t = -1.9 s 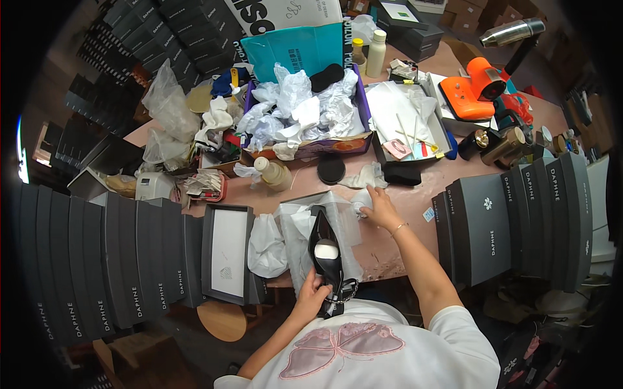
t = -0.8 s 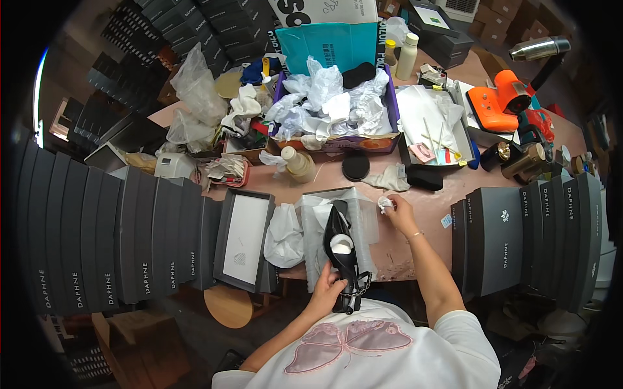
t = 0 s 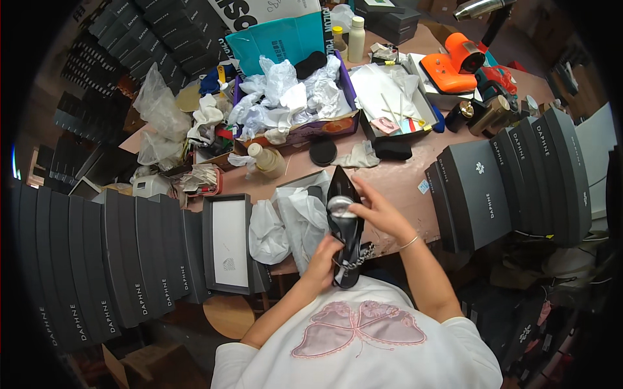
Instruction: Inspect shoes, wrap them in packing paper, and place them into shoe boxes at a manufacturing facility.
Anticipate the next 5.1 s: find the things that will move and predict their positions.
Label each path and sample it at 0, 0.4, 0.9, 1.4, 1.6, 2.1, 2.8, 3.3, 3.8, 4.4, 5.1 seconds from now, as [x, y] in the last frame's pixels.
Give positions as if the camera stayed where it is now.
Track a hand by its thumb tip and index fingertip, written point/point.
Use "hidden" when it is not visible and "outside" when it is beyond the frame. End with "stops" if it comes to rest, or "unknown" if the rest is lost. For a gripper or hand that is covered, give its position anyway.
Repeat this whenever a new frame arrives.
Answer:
black pointed slingback shoe: [345, 227] [317, 222] [320, 224] [289, 211] [292, 201] [261, 204] [240, 202] [291, 210] [306, 255] [319, 251] [401, 199]
black pointed slingback shoe: hidden hidden hidden [312, 193] [312, 193] [312, 193] [312, 193] [312, 193] [312, 193] [312, 193] [312, 214]
black oval polishing sponge: [393, 149] [393, 149] [393, 149] [386, 152] [385, 170] [317, 155] [300, 251] [333, 210] [335, 228] [346, 174] [346, 174]
crumpled white paper wad: [340, 206] [327, 204] [310, 200] [272, 195] [274, 187] hidden hidden [256, 205] hidden hidden [396, 191]
left hand: [340, 243]/[345, 231] [305, 225]/[335, 214] [307, 233]/[330, 236] [275, 227]/[296, 210] [280, 211]/[301, 215] [261, 212]/[280, 217] [246, 205]/[262, 212] [254, 237]/[247, 220] [303, 273]/[302, 244] [313, 262]/[319, 233] [321, 262]/[318, 241]
right hand: [351, 206]/[353, 179] [339, 284]/[338, 246] [337, 252]/[337, 253] [393, 160]/[395, 151] [393, 178]/[392, 164] [325, 161]/[320, 148] [317, 270]/[299, 252] [320, 237]/[319, 190] [347, 245]/[337, 233] [347, 263]/[334, 238] [318, 215]/[312, 209]

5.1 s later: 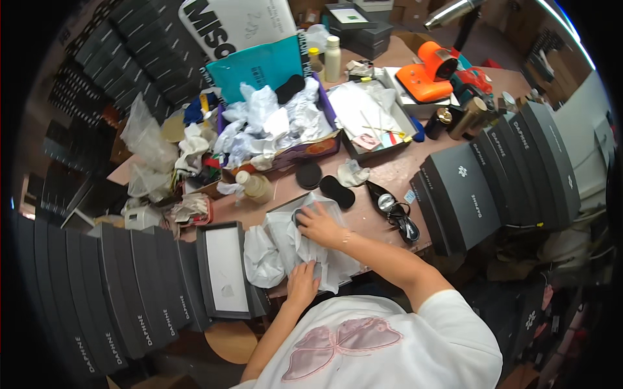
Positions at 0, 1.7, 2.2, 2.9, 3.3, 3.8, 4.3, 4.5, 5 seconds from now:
black pointed slingback shoe: [306, 233] [306, 243] [298, 272] [288, 277] [291, 277] [292, 270] [293, 264] [288, 266] [265, 287]
crumpled white paper wad: hidden [301, 225] [299, 262] [303, 220] hidden hidden hidden hidden hidden
left hand: [318, 279]/[313, 259] [292, 237]/[313, 232] [302, 284]/[299, 268] [297, 288]/[296, 274] [305, 294]/[294, 275] [309, 287]/[294, 270] [260, 240]/[271, 239] [260, 239]/[269, 237] [284, 296]/[272, 286]
right hand: [312, 234]/[306, 228] [344, 295]/[342, 285] [313, 268]/[307, 256] [302, 236]/[300, 224] [295, 270]/[293, 267] [278, 271]/[284, 263] [272, 272]/[273, 260] [293, 289]/[279, 269] [296, 325]/[278, 295]

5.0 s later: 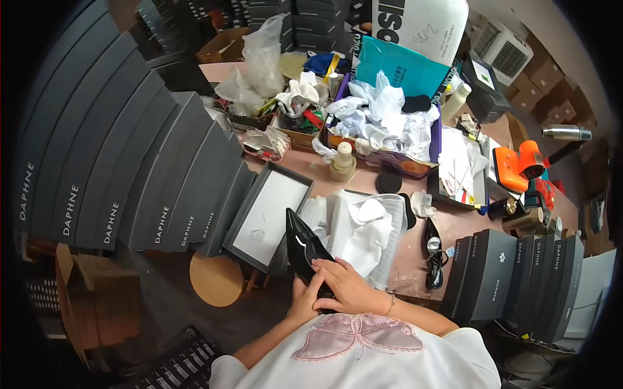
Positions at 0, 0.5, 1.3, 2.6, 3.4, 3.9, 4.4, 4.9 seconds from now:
black pointed slingback shoe: [310, 255] [314, 251] [322, 254] [337, 249] [361, 244] [356, 242] [360, 245] [362, 238]
crumpled white paper wad: hidden hidden hidden hidden hidden hidden [392, 244] [368, 231]
white toe insert: hidden [367, 201] [324, 246] [335, 241] [369, 240] [364, 238] [364, 236] hidden
left hand: [323, 272]/[314, 257] [321, 263]/[322, 251] [327, 269]/[328, 258] [342, 265]/[335, 248] [361, 269]/[354, 243] [357, 269]/[351, 244] [361, 268]/[356, 241] [367, 264]/[354, 237]
right hand: [318, 304]/[318, 268] [374, 218]/[372, 212] [356, 222]/[356, 214] [360, 222]/[358, 217] [368, 239]/[376, 237] [356, 251]/[364, 239] [411, 234]/[390, 236] [368, 247]/[372, 232]

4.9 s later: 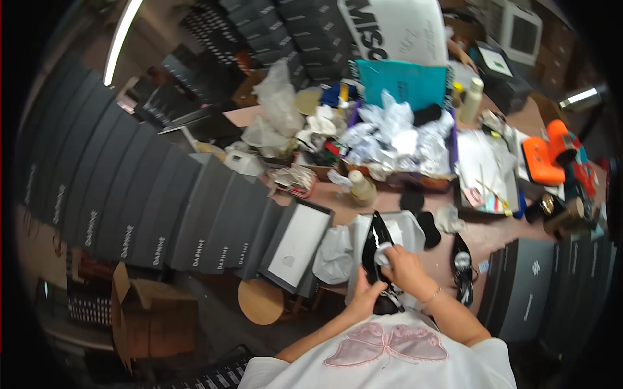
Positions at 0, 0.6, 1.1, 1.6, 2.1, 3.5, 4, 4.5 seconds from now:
black pointed slingback shoe: [462, 268] [462, 268] [462, 268] [462, 268] [463, 265] [463, 277] [464, 262] [401, 277]
black pointed slingback shoe: [379, 261] [377, 263] [384, 261] [382, 267] [387, 261] [389, 274] [382, 268] [376, 267]
left hand: [383, 285]/[373, 260] [387, 282]/[372, 263] [382, 291]/[381, 260] [373, 296]/[379, 266] [381, 262]/[384, 264] [386, 278]/[397, 277] [383, 261]/[395, 274] [380, 285]/[386, 281]
right hand: [384, 269]/[387, 254] [380, 263]/[383, 239] [390, 263]/[396, 223] [384, 265]/[399, 232] [462, 277]/[476, 262] [405, 297]/[407, 276] [457, 286]/[475, 265] [398, 294]/[409, 276]

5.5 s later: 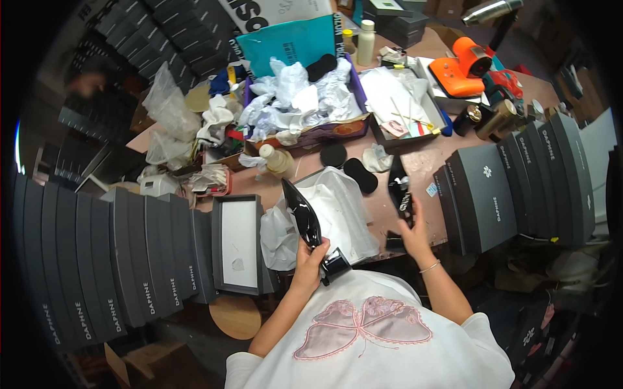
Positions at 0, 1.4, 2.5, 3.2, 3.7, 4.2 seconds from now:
black pointed slingback shoe: [311, 230] [292, 249] [291, 215] [264, 216] [376, 233] [423, 234]
black oval polishing sponge: [360, 176] [360, 176] [376, 180] [359, 235] [378, 155] [378, 155]
white translucent shoe bag: [331, 214] [331, 214] [331, 214] [331, 214] [320, 215] [323, 226]
left hand: [326, 244]/[319, 234] [251, 233]/[275, 227] [280, 216]/[298, 212] [250, 209]/[265, 207] [344, 230]/[335, 216] [322, 199]/[323, 200]
right hand: [400, 221]/[412, 196] [360, 254]/[336, 242] [386, 184]/[377, 160] [367, 251]/[360, 229] [390, 262]/[372, 258] [438, 263]/[418, 250]

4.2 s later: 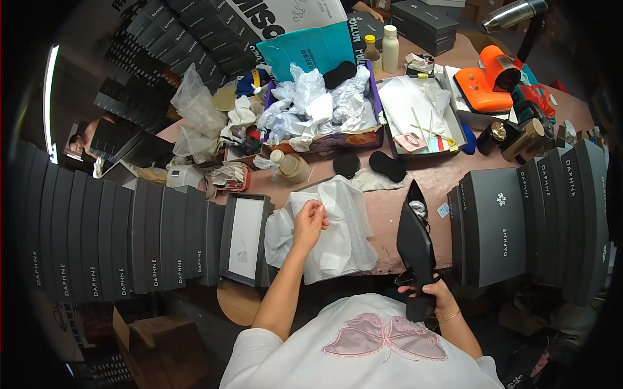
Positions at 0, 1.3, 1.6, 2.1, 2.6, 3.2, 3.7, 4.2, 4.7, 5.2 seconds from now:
black pointed slingback shoe: [417, 255] [341, 330] [372, 354] [405, 334] [413, 314] [333, 242] [367, 210] hidden hidden hidden
white translucent shoe bag: [329, 231] [321, 276] [341, 296] [399, 321] [412, 307] [332, 241] [366, 218] [328, 231] [314, 236] [314, 236]
left hand: [323, 207]/[324, 208] [298, 319]/[303, 311] [348, 346]/[353, 340] [387, 379]/[396, 379] [389, 378]/[397, 369] [317, 278]/[323, 262] [333, 289]/[325, 273] [319, 272]/[317, 270] [316, 283]/[314, 279] [293, 254]/[297, 248]
right hand: [425, 287]/[410, 270] [350, 336]/[344, 314] [392, 347]/[371, 354] [414, 334]/[404, 319] [397, 328]/[409, 315] [331, 306]/[327, 292] [358, 241]/[359, 229] [345, 249]/[348, 229] [344, 245]/[350, 226] [384, 193]/[387, 191]

